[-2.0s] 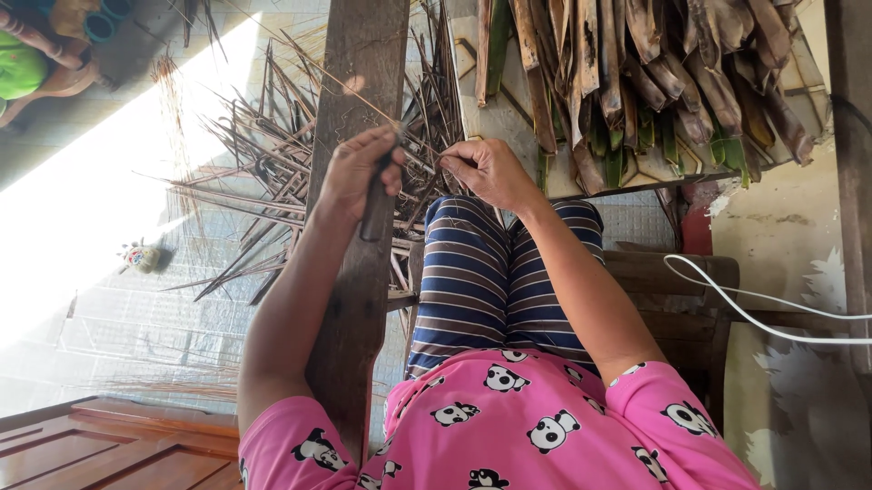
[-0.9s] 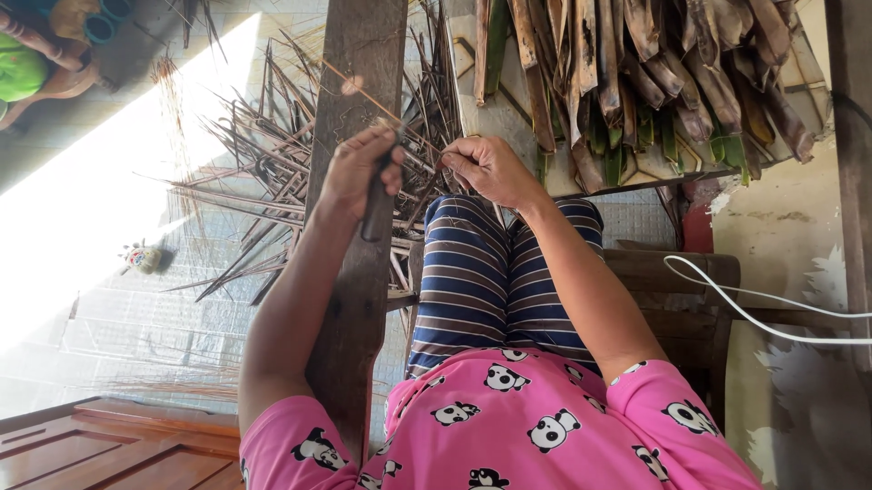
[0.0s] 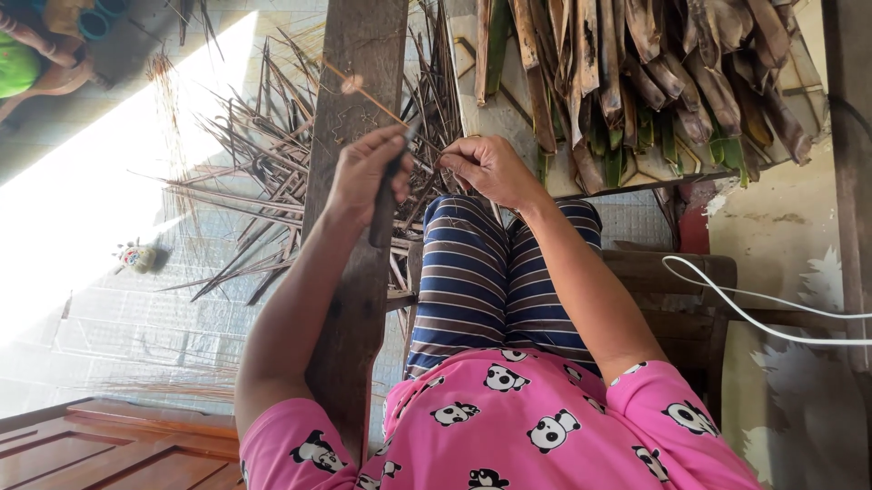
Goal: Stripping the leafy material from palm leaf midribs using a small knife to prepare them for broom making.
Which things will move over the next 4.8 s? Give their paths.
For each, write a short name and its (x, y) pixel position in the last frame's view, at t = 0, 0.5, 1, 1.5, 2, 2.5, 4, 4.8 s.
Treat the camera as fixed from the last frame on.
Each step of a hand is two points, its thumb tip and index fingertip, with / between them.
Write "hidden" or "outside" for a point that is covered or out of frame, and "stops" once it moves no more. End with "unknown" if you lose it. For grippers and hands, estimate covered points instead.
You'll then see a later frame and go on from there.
small dark-handled knife: (390, 188) (369, 176) (408, 200) (336, 160) (409, 202) (404, 194) (342, 161) (399, 197)
thin palm leaf midrib: (383, 108) (377, 117) (383, 117) (383, 128) (381, 115) (385, 116) (384, 124) (384, 116)
left hand: (397, 140)/(403, 130) (362, 131)/(370, 117) (423, 155)/(431, 144) (327, 113)/(337, 111) (418, 156)/(426, 145) (416, 148)/(421, 144) (336, 117)/(342, 109) (417, 152)/(423, 143)

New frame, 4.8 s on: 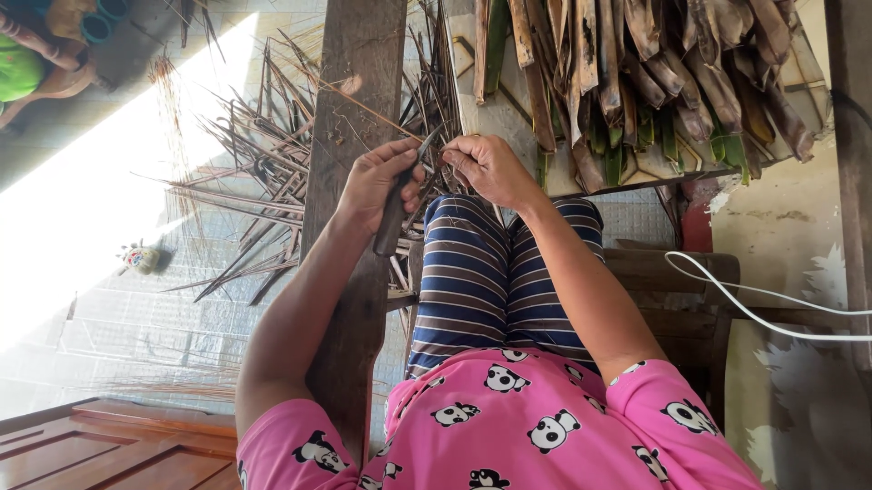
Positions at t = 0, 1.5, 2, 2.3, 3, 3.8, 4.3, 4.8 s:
small dark-handled knife: (398, 197) (407, 202) (300, 153) (383, 198) (339, 166) (364, 184) (360, 192) (369, 188)
left hand: (415, 153)/(421, 143) (425, 158)/(432, 150) (288, 108)/(298, 106) (392, 148)/(399, 137) (330, 119)/(337, 115) (370, 135)/(374, 129) (361, 138)/(367, 135) (378, 142)/(381, 136)

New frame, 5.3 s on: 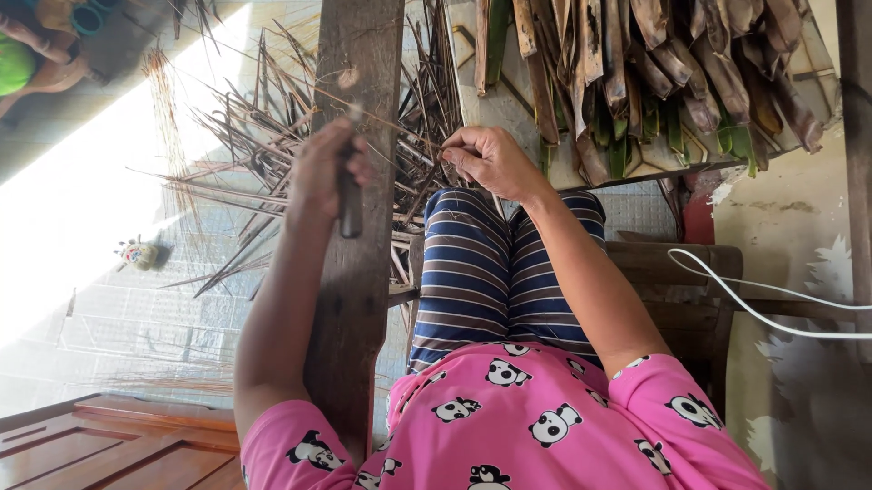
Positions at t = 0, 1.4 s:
small dark-handled knife: (349, 177) (378, 196)
left hand: (345, 124)/(350, 129) (383, 148)/(387, 146)

